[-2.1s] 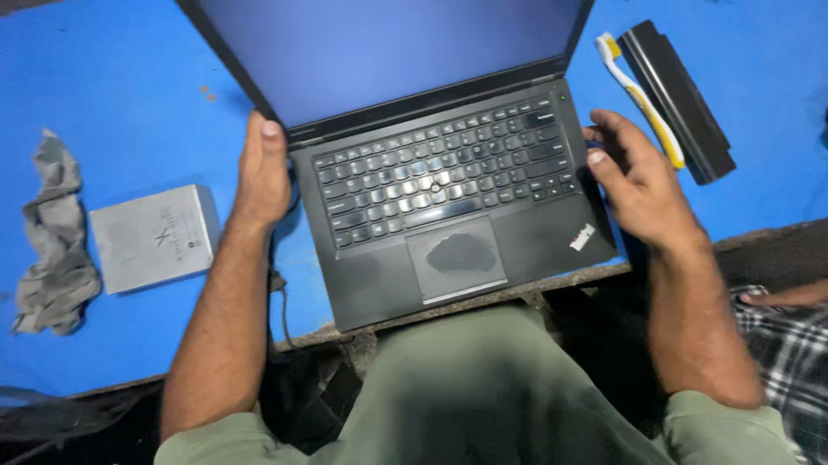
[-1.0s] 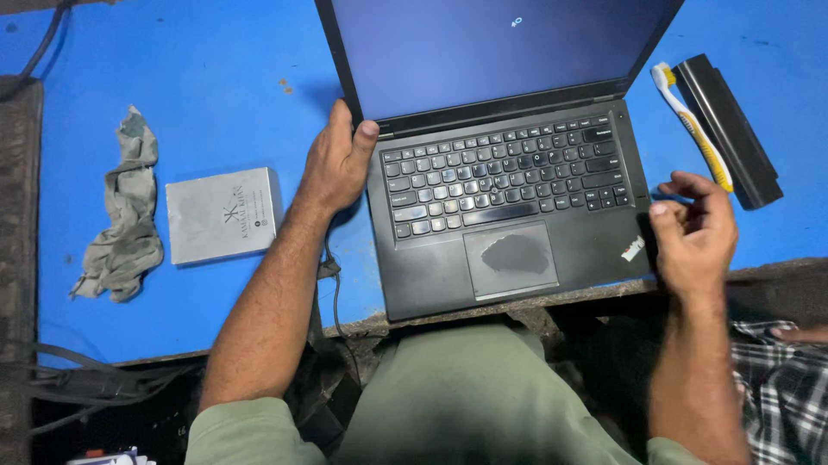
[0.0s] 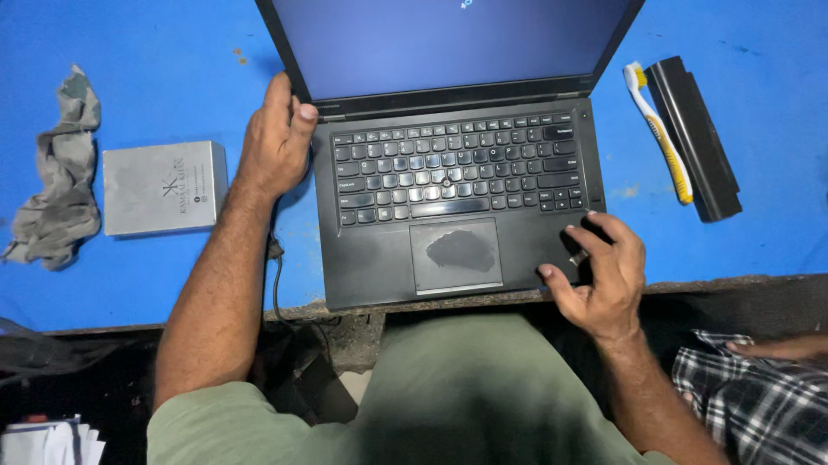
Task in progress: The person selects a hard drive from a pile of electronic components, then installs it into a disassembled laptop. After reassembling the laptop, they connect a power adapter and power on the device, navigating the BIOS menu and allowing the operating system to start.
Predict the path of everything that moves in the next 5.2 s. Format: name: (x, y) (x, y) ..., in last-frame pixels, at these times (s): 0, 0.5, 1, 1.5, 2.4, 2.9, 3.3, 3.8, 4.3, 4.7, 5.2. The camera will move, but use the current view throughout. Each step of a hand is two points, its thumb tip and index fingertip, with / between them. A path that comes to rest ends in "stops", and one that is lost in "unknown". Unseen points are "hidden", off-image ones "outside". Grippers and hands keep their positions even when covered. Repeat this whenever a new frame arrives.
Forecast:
left hand: (311, 106)/(296, 79) (319, 117)/(306, 90) (327, 122)/(317, 115) (339, 143)/(304, 81) (342, 194)/(295, 117) (338, 193)/(298, 126) (348, 191)/(300, 124) (353, 194)/(299, 121) (354, 187)/(301, 124) (356, 186)/(301, 127) (354, 184)/(299, 117)
right hand: (545, 263)/(575, 230) (553, 256)/(580, 228) (559, 259)/(582, 238) (552, 246)/(575, 218) (629, 66)/(630, 92) (619, 74)/(626, 107) (622, 83)/(627, 108) (602, 69)/(624, 72) (622, 44)/(621, 93) (630, 44)/(624, 93) (625, 63)/(640, 55)

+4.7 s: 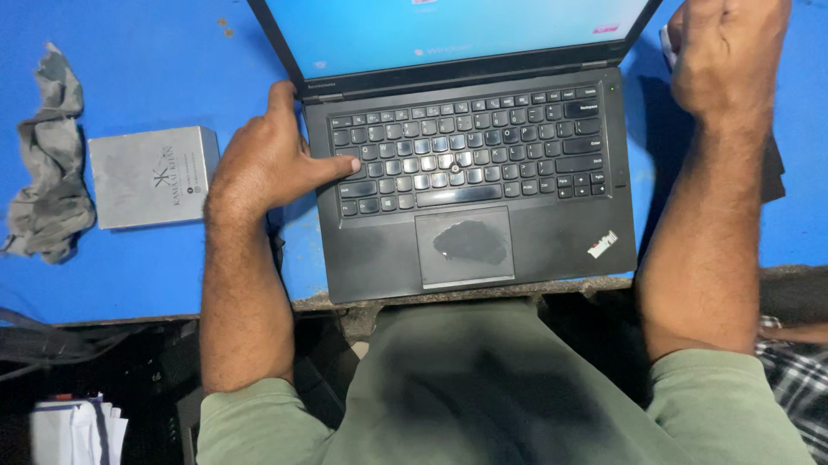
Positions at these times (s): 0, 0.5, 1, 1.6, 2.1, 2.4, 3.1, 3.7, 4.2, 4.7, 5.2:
left hand: (354, 167)/(290, 95) (352, 165)/(287, 83) (361, 149)/(292, 70) (362, 147)/(294, 72) (361, 145)/(293, 70) (362, 144)/(296, 69) (363, 145)/(295, 71) (362, 146)/(295, 68) (362, 144)/(298, 70) (361, 145)/(297, 66) (362, 142)/(296, 61)
right hand: outside/(686, 53) (702, 21)/(721, 6) (455, 298)/(472, 246) (466, 292)/(456, 261) (463, 293)/(472, 238) (464, 292)/(474, 236) (463, 294)/(479, 238) (460, 291)/(481, 238) (461, 293)/(469, 234) (461, 294)/(482, 227) (465, 291)/(476, 236)

